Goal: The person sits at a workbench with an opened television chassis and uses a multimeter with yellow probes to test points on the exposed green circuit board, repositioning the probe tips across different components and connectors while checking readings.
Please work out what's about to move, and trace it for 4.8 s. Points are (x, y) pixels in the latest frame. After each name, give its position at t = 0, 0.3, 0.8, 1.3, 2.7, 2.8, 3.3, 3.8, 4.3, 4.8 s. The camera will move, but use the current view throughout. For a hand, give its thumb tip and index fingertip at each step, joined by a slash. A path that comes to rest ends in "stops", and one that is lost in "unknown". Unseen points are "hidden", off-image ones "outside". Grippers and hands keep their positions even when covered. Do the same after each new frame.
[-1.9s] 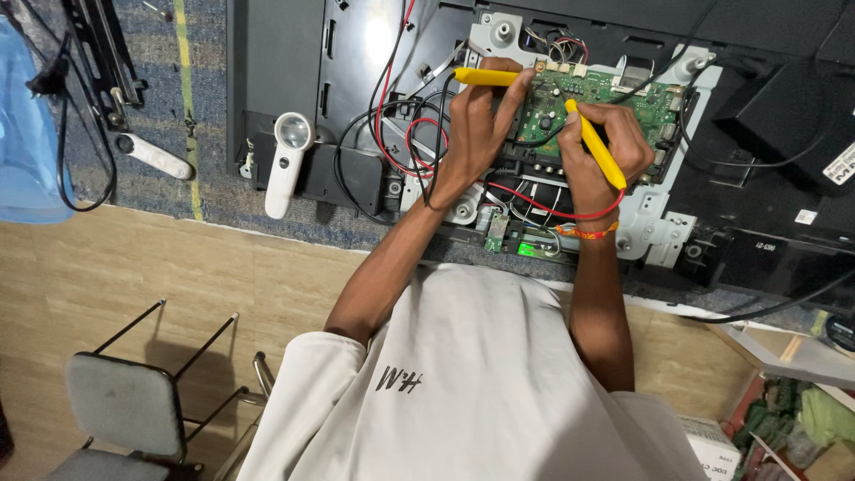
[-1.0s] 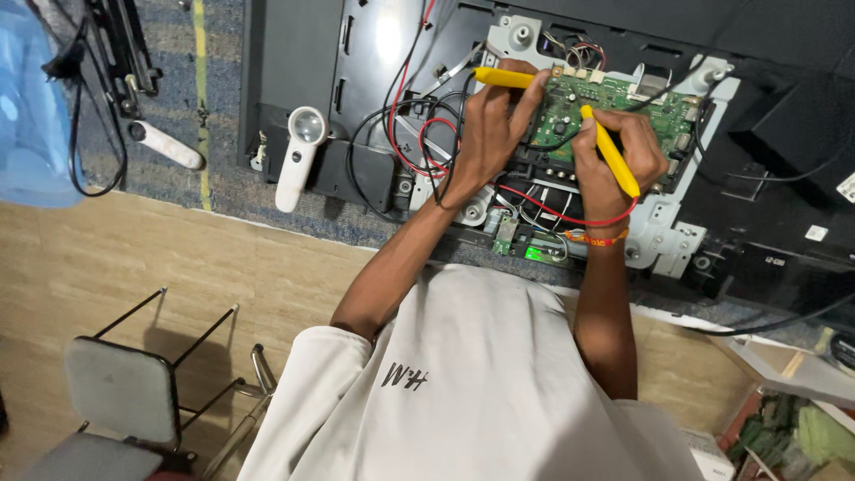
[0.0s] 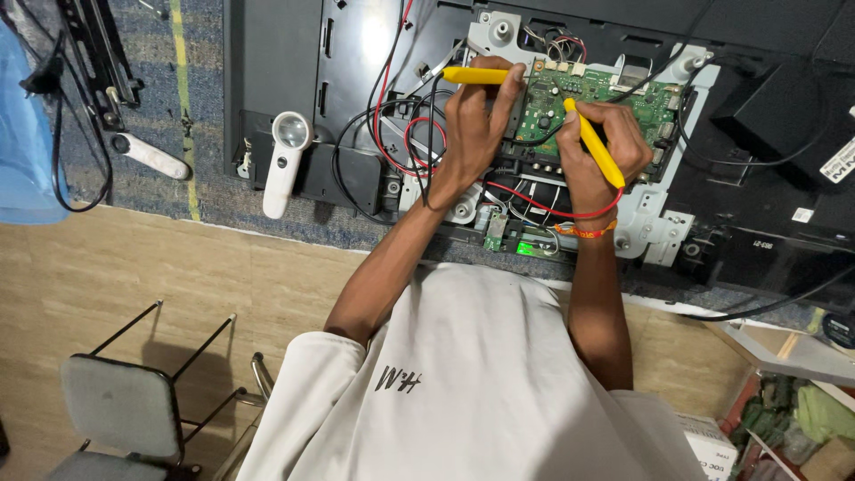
yellow multimeter probe with black lead: (478, 76) (477, 74) (483, 74) (489, 71) (491, 73) (492, 72) (487, 71) (488, 71) (489, 71) (494, 66)
yellow multimeter probe with red lead: (594, 143) (593, 142) (593, 143) (595, 142) (595, 143) (595, 143) (595, 142) (600, 141) (599, 142) (605, 124)

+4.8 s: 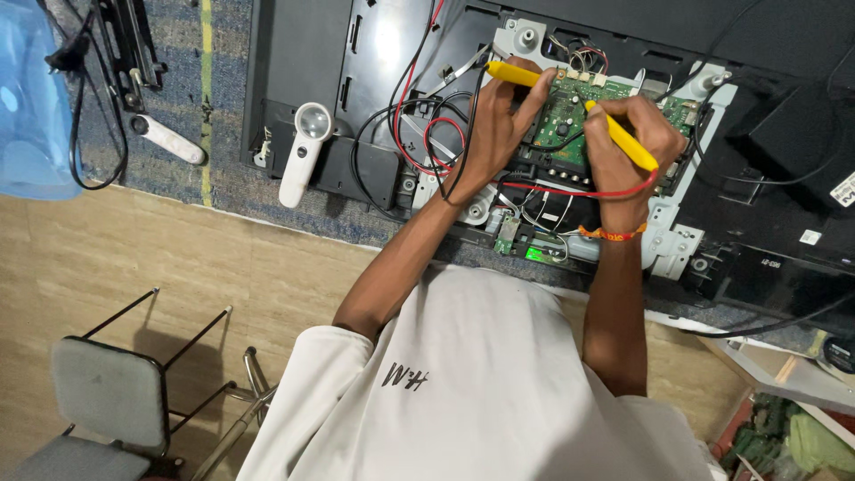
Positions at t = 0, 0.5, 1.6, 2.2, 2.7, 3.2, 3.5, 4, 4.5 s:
yellow multimeter probe with black lead: (516, 73) (517, 67) (512, 69) (493, 94) (493, 98) (497, 93) (502, 91) (497, 91) (490, 109)
yellow multimeter probe with red lead: (621, 136) (613, 125) (617, 140) (609, 164) (610, 164) (610, 163) (612, 158) (611, 163) (612, 171)
left hand: (548, 83)/(537, 77) (551, 76)/(539, 71) (546, 77)/(537, 72) (537, 88)/(529, 86) (535, 90)/(526, 88) (538, 86)/(529, 84) (542, 85)/(533, 87) (540, 83)/(530, 83) (536, 97)/(528, 96)
right hand: (601, 115)/(603, 110) (589, 103)/(596, 108) (597, 111)/(602, 112) (595, 135)/(600, 125) (592, 134)/(599, 126) (594, 134)/(601, 124) (593, 129)/(601, 123) (594, 133)/(601, 125) (592, 137)/(601, 131)

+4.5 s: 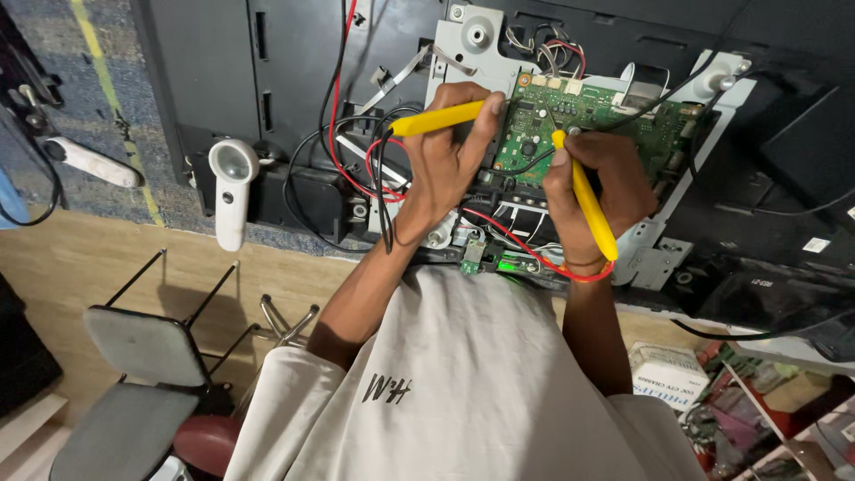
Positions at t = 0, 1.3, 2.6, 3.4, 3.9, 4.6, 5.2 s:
yellow multimeter probe with black lead: (440, 119) (441, 125) (440, 123) (438, 120) (443, 109) (453, 71) (452, 73)
yellow multimeter probe with red lead: (584, 194) (587, 197) (587, 198) (586, 196) (587, 191) (592, 167) (591, 164)
left hand: (493, 102)/(486, 97) (498, 105)/(486, 99) (498, 104)/(486, 98) (496, 102)/(489, 99) (497, 95)/(489, 93) (503, 76)/(490, 73) (501, 77)/(490, 73)
right hand: (562, 150)/(573, 144) (566, 151)/(576, 143) (567, 152)/(574, 145) (563, 150)/(574, 143) (563, 146)/(574, 144) (568, 126)/(579, 127) (568, 123)/(576, 124)

